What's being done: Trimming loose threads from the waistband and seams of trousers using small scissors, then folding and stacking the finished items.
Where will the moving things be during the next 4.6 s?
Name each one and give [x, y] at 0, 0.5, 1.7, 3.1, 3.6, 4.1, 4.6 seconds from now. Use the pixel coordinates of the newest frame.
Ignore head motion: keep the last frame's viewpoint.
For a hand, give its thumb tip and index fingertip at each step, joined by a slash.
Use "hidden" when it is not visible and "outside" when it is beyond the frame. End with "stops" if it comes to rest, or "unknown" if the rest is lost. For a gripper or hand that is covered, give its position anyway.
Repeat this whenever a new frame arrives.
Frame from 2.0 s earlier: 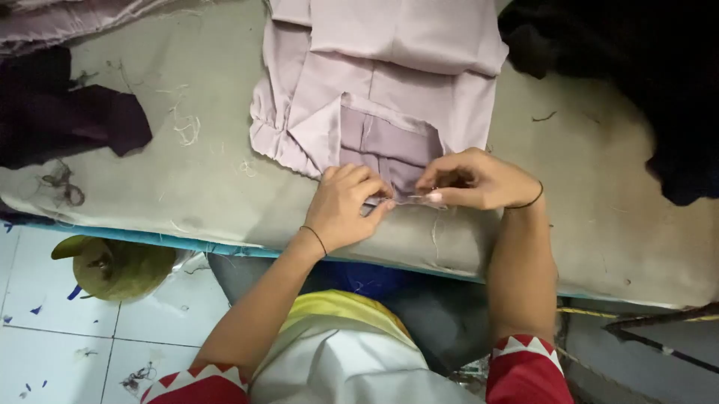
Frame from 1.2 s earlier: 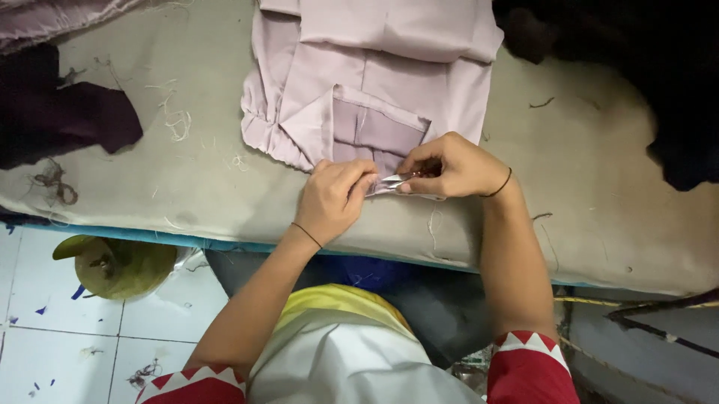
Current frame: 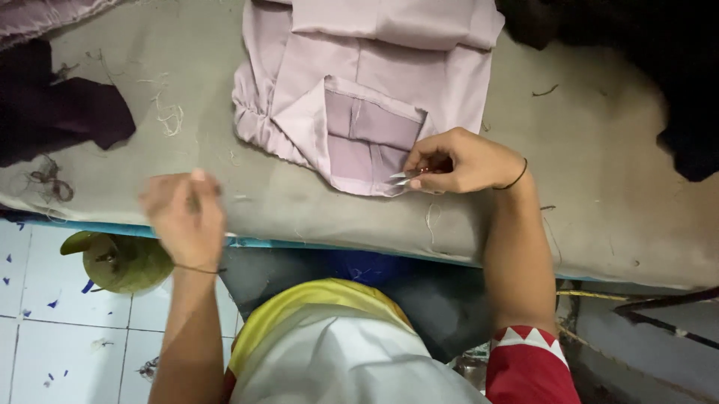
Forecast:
red-handled thread snips: [418, 174] [420, 175] [488, 108] [447, 142] [436, 152] [431, 164] [428, 161]
left hand: [202, 172]/[211, 189] [375, 202]/[368, 184] [264, 86]/[272, 68] [400, 171]/[393, 150] [392, 153]/[393, 149] [394, 173]/[398, 150] [395, 174]/[397, 150]
right hand: [412, 184]/[409, 179] [411, 193]/[400, 174] [451, 110]/[463, 116] [429, 150]/[424, 125] [427, 161]/[428, 145] [419, 170]/[424, 156] [420, 169]/[421, 156]

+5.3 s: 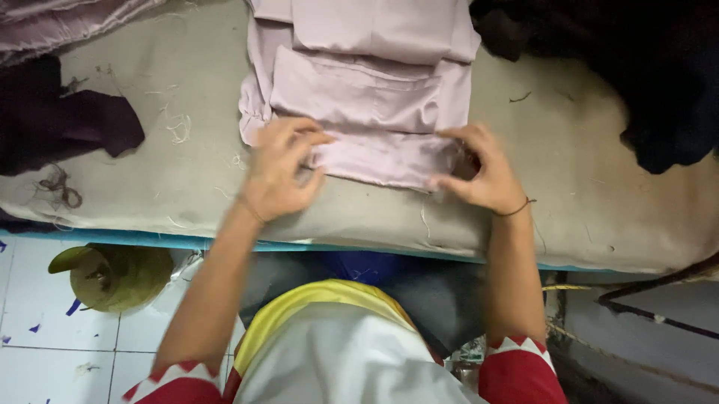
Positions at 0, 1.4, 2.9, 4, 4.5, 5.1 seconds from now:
pale pink trousers: [359, 76] [367, 49] [359, 59] [360, 50] [362, 47] [364, 40]
red-handled thread snips: [463, 160] [446, 144] [435, 105] [440, 88] [444, 93] [471, 84]
left hand: [322, 168]/[331, 141] [293, 114]/[303, 106] [310, 111]/[317, 83] [396, 119]/[397, 102] [389, 133]/[404, 99] [378, 107]/[374, 105]
right hand: [430, 182]/[438, 134] [433, 147]/[427, 144] [418, 96]/[405, 87] [425, 116]/[419, 69] [434, 123]/[429, 75] [462, 91]/[459, 71]

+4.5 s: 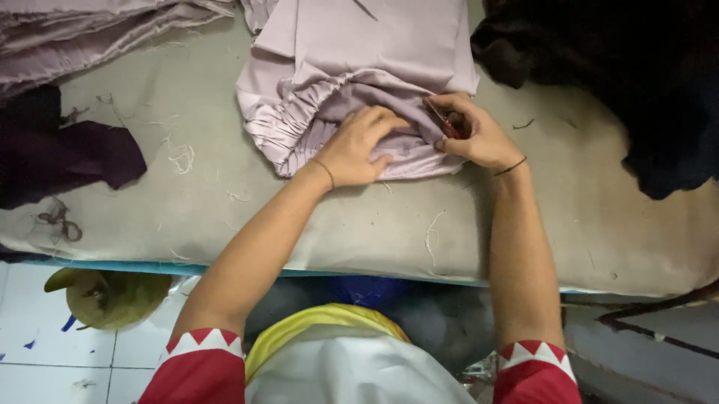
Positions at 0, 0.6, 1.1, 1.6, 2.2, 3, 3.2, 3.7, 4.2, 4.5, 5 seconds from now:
pale pink trousers: [362, 76] [365, 70] [362, 66] [367, 71] [368, 67] [362, 82] [359, 91] [360, 104] [363, 91] [365, 81] [366, 90]
red-handled thread snips: [445, 121] [472, 114] [504, 117] [498, 122] [494, 123] [528, 153] [509, 198] [501, 207] [489, 128] [498, 118] [519, 142]
left hand: [389, 160]/[405, 127] [378, 134]/[374, 132] [348, 168]/[334, 184] [265, 123]/[267, 130] [260, 118]/[265, 115] [242, 159]/[227, 141] [244, 188]/[245, 165] [240, 197]/[249, 185] [271, 185]/[278, 164] [260, 79]/[251, 108] [316, 198]/[315, 145]
right hand: [435, 151]/[430, 103] [462, 121]/[459, 101] [469, 121]/[478, 135] [466, 128]/[477, 134] [470, 134]/[476, 138] [501, 151]/[504, 148] [488, 199]/[493, 192] [489, 208]/[479, 195] [472, 132]/[476, 139] [471, 126]/[477, 132] [480, 137]/[492, 121]

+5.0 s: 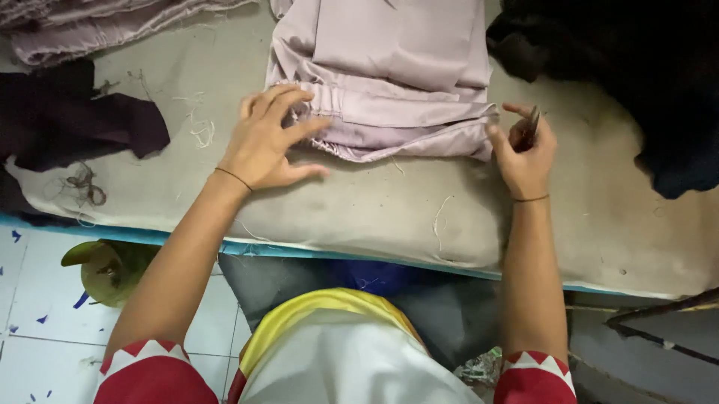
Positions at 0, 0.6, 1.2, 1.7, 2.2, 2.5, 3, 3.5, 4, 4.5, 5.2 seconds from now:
pale pink trousers: [382, 72] [387, 51] [383, 54] [387, 40] [387, 38] [386, 39] [388, 36] [391, 36] [380, 66] stops
red-handled thread snips: [529, 129] [504, 96] [510, 97] [505, 94] [450, 105] [445, 109] [446, 112] [527, 100] [543, 167] [507, 161] [503, 189]
left hand: [328, 176]/[330, 124] [315, 71]/[298, 58] [277, 39]/[279, 34] [416, 102]/[422, 80] [420, 91]/[417, 90] [419, 92]/[423, 86] [419, 94]/[424, 90] [326, 58]/[283, 11] [255, 146]/[239, 166] [275, 166]/[280, 119] [265, 169]/[249, 133]
right hand: [491, 124]/[503, 109] [477, 93]/[494, 102] [479, 97]/[488, 102] [476, 98]/[499, 78] [434, 111]/[442, 89] [429, 113]/[437, 95] [431, 112]/[434, 98] [486, 99]/[516, 64] [507, 186]/[508, 172] [487, 162]/[494, 150] [486, 192]/[490, 177]

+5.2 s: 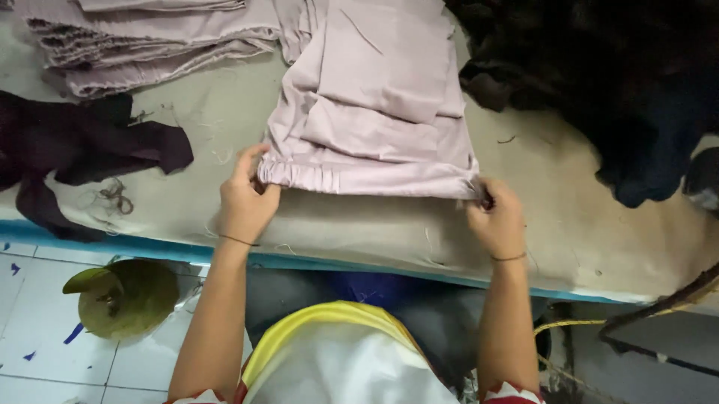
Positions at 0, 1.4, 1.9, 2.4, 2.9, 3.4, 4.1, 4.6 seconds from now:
pale pink trousers: [376, 99] [370, 131] [375, 112] [377, 118] [379, 105] [372, 130] [375, 119] [377, 119]
red-handled thread snips: [484, 196] [470, 204] [465, 196] [452, 38] [478, 31] [458, 218] [477, 197] [482, 211]
left hand: [278, 179]/[267, 148] [269, 175]/[275, 173] [305, 182]/[304, 183] [328, 28]/outside outside [299, 199]/[303, 193] [301, 168]/[293, 156] [296, 209]/[283, 211]
right hand: [470, 201]/[472, 187] [456, 218]/[452, 215] [442, 210]/[430, 195] [435, 53]/[443, 35] [464, 43]/[472, 43] [456, 226]/[441, 210] [436, 201]/[450, 193] [457, 219]/[470, 216]

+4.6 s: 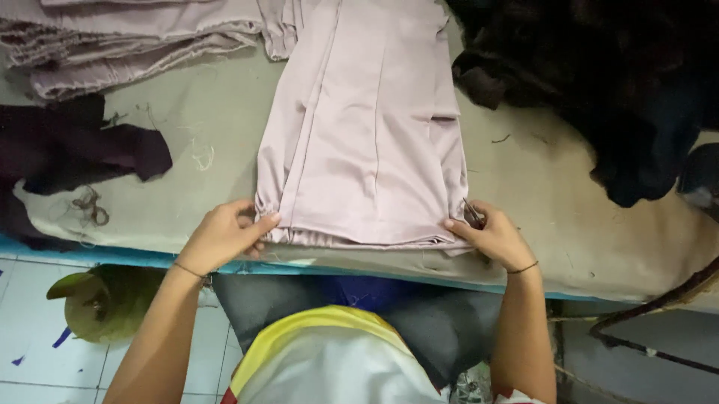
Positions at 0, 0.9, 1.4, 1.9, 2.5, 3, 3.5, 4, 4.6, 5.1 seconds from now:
pale pink trousers: [364, 121] [373, 127] [378, 143] [367, 106] [365, 172] [367, 172] [366, 171] [367, 189] outside outside
red-handled thread snips: [473, 215] [518, 155] [439, 14] [488, 4] [450, 238] [496, 188] [522, 209] stops
left hand: [280, 218]/[268, 218] [279, 125]/[264, 125] [345, 2]/outside outside [315, 232]/[325, 223] [291, 178]/[258, 187] [307, 211]/[268, 200] [300, 210]/[286, 174] outside [87, 12]/outside
right hand: [447, 223]/[461, 219] [489, 160]/[500, 179] [424, 36]/[434, 33] [464, 20]/outside [436, 245]/[432, 227] [489, 192]/[498, 186] [431, 210]/[471, 209] [426, 197]/[440, 191] outside [363, 29]/[378, 13]

